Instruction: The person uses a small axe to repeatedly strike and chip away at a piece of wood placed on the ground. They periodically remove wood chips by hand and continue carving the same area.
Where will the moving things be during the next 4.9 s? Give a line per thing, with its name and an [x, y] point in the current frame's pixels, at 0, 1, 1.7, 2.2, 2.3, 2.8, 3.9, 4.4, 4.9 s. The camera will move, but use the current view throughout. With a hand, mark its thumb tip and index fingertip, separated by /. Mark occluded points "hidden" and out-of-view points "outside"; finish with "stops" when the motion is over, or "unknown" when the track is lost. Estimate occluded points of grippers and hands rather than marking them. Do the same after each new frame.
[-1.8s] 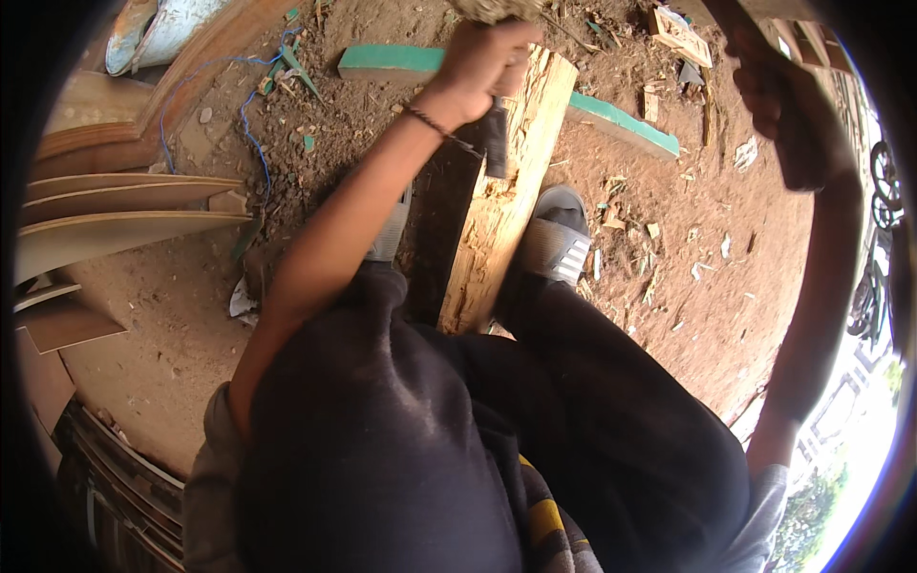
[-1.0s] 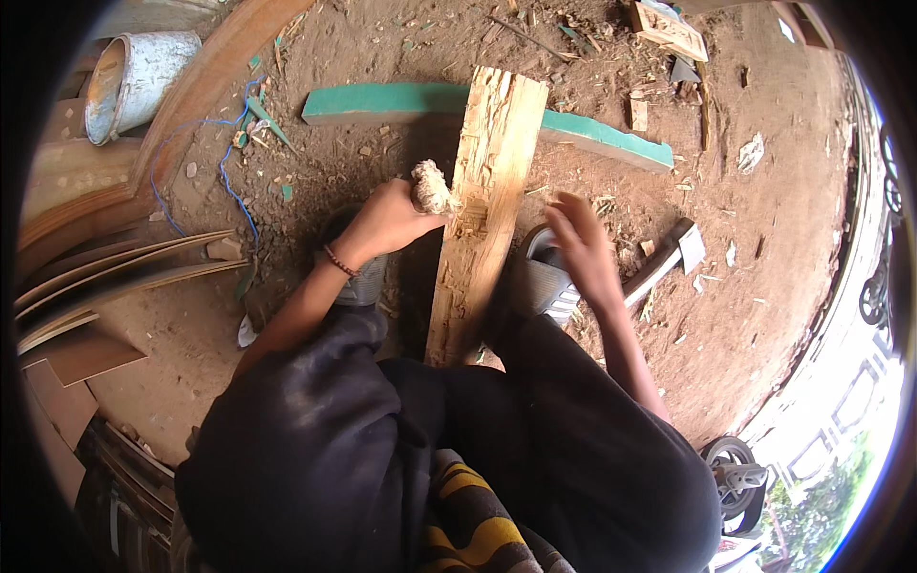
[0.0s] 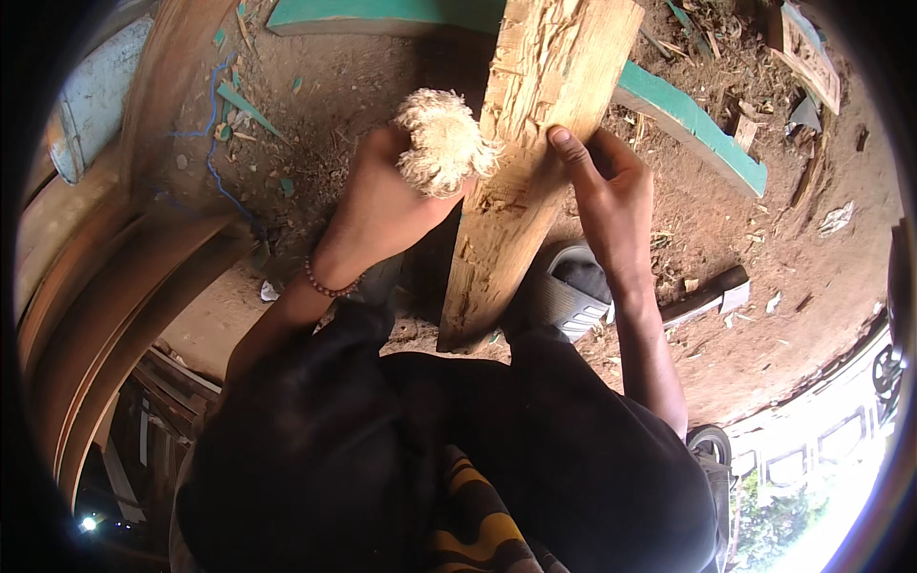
chisel with frayed handle: [437, 146] [392, 37] [423, 42] [437, 38] [438, 39] [436, 27] [515, 133] [526, 115] [571, 112]
chipped wooden beam: [527, 165] [514, 165] [531, 186] stops
left hand: [470, 173]/[472, 143] [398, 56]/[393, 36] [423, 59]/[428, 40] [433, 51]/[424, 32] [433, 51]/[422, 34] [447, 42]/[417, 35] [594, 9]/[577, 43] outside/[552, 47] [671, 76]/[618, 75]
right hand: [555, 132]/[556, 153] [556, 118]/[533, 108] [636, 198]/[626, 181] [714, 242]/[693, 226] [715, 225]/[693, 208] [664, 225]/[652, 207] [675, 298]/[699, 304] [683, 297]/[688, 307] [701, 275]/[688, 276]

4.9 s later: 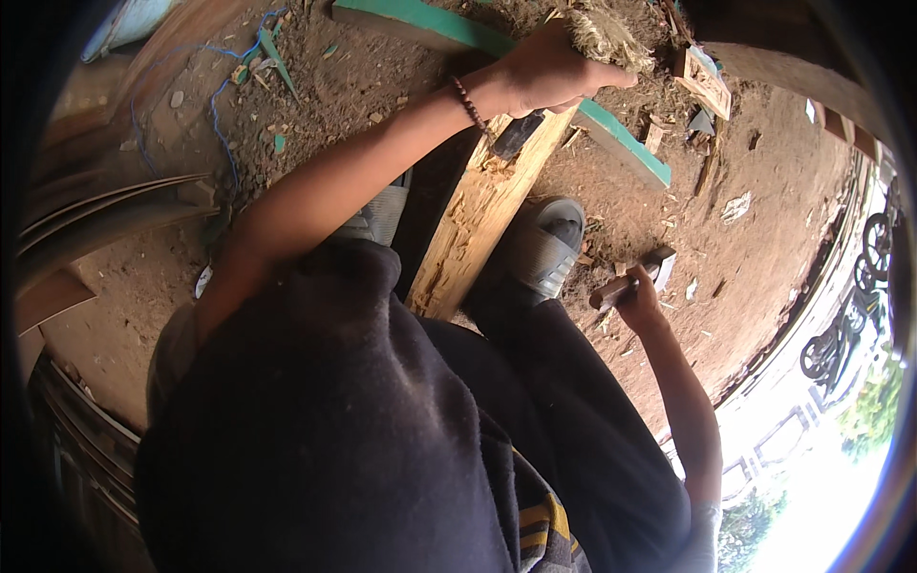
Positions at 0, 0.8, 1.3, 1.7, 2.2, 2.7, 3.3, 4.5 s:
chisel with frayed handle: [556, 95] [536, 90] [504, 75] [495, 60] [490, 95] [548, 39] [406, 49] outside
left hand: [617, 75]/[588, 73] [605, 67]/[553, 81] [569, 46]/[512, 58] [547, 40]/[501, 60] [548, 61]/[496, 83] outside/[536, 28] outside/[416, 31] outside
right hand: [627, 266]/[615, 271] [610, 277]/[608, 266] [567, 554]/[546, 547] outside outside [627, 205]/[617, 204] [534, 114]/[531, 106] [644, 195]/[634, 191]

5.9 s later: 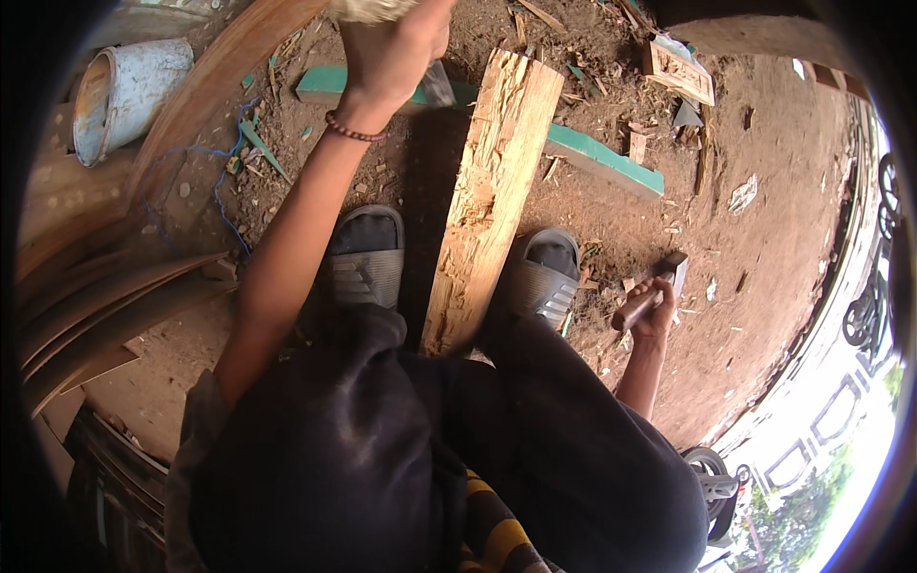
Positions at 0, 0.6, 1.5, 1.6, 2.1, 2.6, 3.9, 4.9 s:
small axe: [653, 289] [661, 294] [775, 258] [769, 256] [800, 243] [688, 196] [610, 167] hidden
chisel with frayed handle: [415, 46] [500, 117] [505, 119] [501, 113] [515, 102] [523, 95] [514, 92] [500, 113]
left hand: outside/[427, 25] [551, 101]/[523, 125] [558, 116]/[536, 128] [552, 118]/[539, 120] [551, 112]/[555, 91] [556, 106]/[560, 86] [556, 97]/[546, 98] [553, 75]/[524, 104]
right hand: [661, 279]/[654, 278] [663, 263]/[661, 273] [729, 169]/[730, 200] [722, 156]/[719, 190] [795, 141]/[753, 158] [614, 158]/[624, 141] [661, 186]/[666, 161] unknown

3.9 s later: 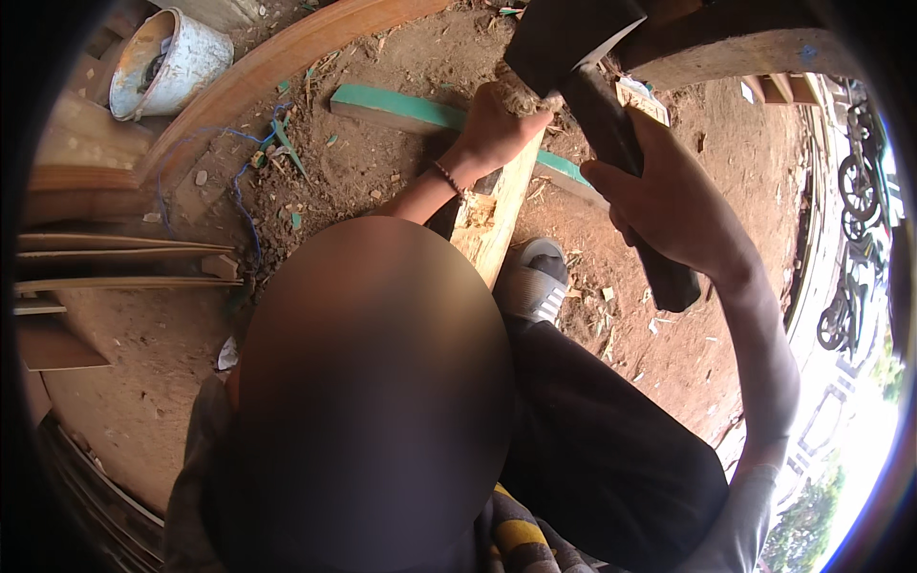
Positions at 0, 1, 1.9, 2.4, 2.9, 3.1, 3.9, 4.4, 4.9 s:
small axe: [602, 115] [786, 114] [613, 171] [605, 196] [673, 130] [793, 123] [611, 103] [717, 81] [680, 79]
chisel with frayed handle: [519, 112] [506, 128] [484, 140] [507, 134] [508, 133] [513, 132] [507, 140] [507, 134] [475, 127]
left hand: [550, 114]/[541, 117] [547, 100]/[525, 122] [512, 72]/[479, 81] [544, 96]/[523, 114] [558, 101]/[527, 126] [552, 109]/[538, 120] [546, 95]/[525, 119] [540, 103]/[515, 119] [512, 100]/[491, 111]
right hand: [631, 136]/[632, 132] [721, 22]/[707, 11] [602, 182]/[601, 187] [596, 213]/[600, 218] [686, 155]/[676, 150] [751, 42]/[735, 34] [627, 124]/[626, 122] [690, 42]/[669, 40] [674, 97]/[665, 101]

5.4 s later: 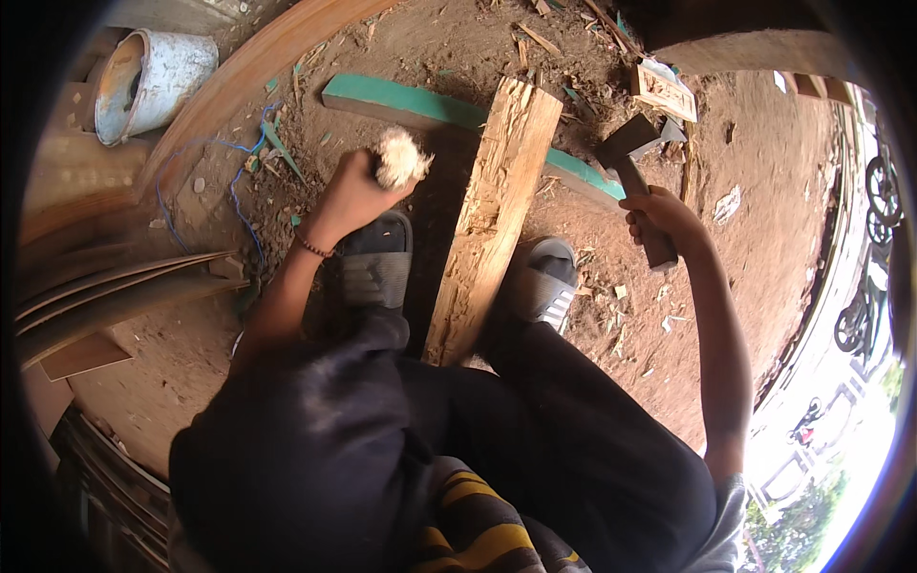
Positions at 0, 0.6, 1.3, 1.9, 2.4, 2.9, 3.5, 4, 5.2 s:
small axe: [636, 178] [587, 178] [595, 190] [564, 148] [563, 147] [564, 141] [547, 197] [594, 108] [654, 65]
chisel with frayed handle: [397, 162] [402, 122] [403, 122] [395, 124] stops
left hand: [416, 181]/[409, 161] [432, 143]/[421, 128] [411, 129]/[400, 105] [483, 213]/[467, 171] [472, 216]/[465, 180] [474, 215]/[465, 178] [472, 213]/[464, 177] [473, 214]/[461, 177] [507, 250]/[477, 183]
right hand: [622, 201]/[628, 204] [573, 200]/[580, 203] [596, 174]/[589, 197] [556, 133]/[551, 160] [555, 132]/[550, 150] [555, 121]/[551, 143] [539, 197]/[540, 214] [580, 97]/[578, 144] [616, 61]/[621, 75]

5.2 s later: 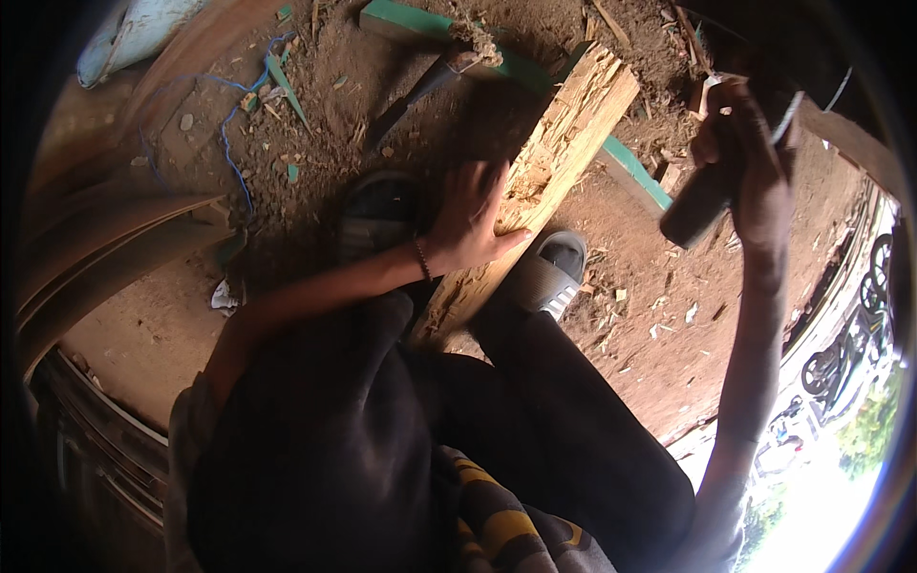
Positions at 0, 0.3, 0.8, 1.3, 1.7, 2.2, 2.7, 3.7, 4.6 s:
small axe: [752, 122] [651, 159] [675, 125] [746, 183] [649, 146] [630, 128] [726, 121] [661, 124] [652, 213]
left hand: [522, 235]/[506, 160] [495, 245]/[493, 189] [482, 245]/[476, 196] [478, 244]/[467, 196] [479, 240]/[465, 193] [478, 241]/[465, 192] [479, 242]/[465, 191] [477, 238]/[464, 189] [473, 219]/[467, 182]
right hand: [715, 99]/[712, 112] [629, 180]/[640, 180] [620, 146]/[619, 158] [692, 166]/[683, 194] [616, 165]/[614, 179] [594, 137]/[596, 156] [666, 93]/[660, 113] [626, 132]/[623, 162] [615, 219]/[618, 226]

